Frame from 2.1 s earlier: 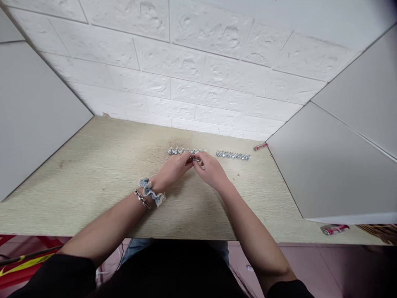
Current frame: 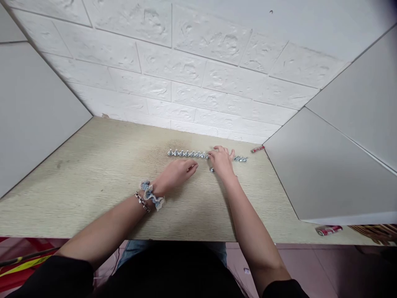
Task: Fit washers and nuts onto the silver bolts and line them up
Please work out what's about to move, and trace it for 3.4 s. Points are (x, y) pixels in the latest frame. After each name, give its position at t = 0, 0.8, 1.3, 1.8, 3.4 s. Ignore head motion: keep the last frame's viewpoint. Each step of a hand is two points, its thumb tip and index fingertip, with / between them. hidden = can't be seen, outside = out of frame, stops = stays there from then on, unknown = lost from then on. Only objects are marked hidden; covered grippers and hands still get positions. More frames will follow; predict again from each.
silver bolt with washer and nut: (212, 170) (209, 168) (195, 161) stops
left hand: (197, 166)/(197, 170) (198, 168)/(199, 160) stops
right hand: (210, 155)/(207, 156) (209, 162)/(211, 172) (197, 156)/(199, 167) (195, 156)/(196, 167) (199, 166)/(195, 165)

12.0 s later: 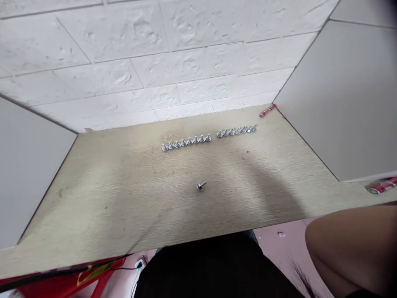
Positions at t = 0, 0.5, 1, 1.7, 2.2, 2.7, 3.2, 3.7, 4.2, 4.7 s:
silver bolt with washer and nut: (201, 186) (201, 186) (201, 186) (200, 146) (201, 150) (200, 152) stops

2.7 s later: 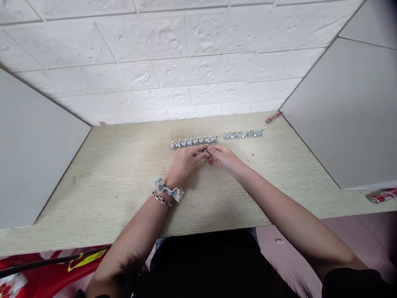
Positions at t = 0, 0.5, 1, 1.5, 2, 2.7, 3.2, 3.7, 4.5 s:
left hand: (207, 153)/(210, 147) (206, 150)/(209, 146) (207, 146)/(203, 151) (206, 144)/(201, 156) (205, 144)/(203, 157) (207, 146)/(206, 157) (204, 147)/(204, 160) stops
right hand: (206, 147)/(205, 154) (203, 152)/(205, 148) (206, 150)/(208, 151) (205, 155)/(204, 154) stops

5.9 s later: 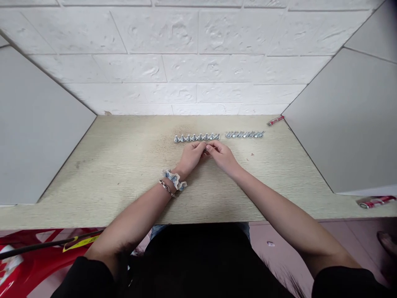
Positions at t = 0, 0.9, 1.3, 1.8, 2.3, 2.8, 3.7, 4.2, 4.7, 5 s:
right hand: (207, 147)/(205, 149) (207, 150)/(206, 146) (208, 146)/(203, 148) (207, 148)/(204, 145) (208, 147)/(205, 147) (207, 147)/(205, 150) (212, 154)/(207, 145) (211, 153)/(207, 144) (212, 152)/(211, 143) (209, 144)/(207, 151)

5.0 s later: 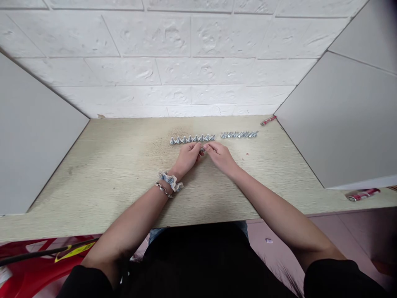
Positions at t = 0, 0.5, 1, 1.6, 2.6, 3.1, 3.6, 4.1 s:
right hand: (204, 146)/(203, 152) (201, 154)/(203, 151) (205, 141)/(211, 160) (205, 145)/(209, 155) (200, 154)/(204, 152) (207, 138)/(206, 158) (202, 147)/(203, 149) (216, 140)/(214, 139)

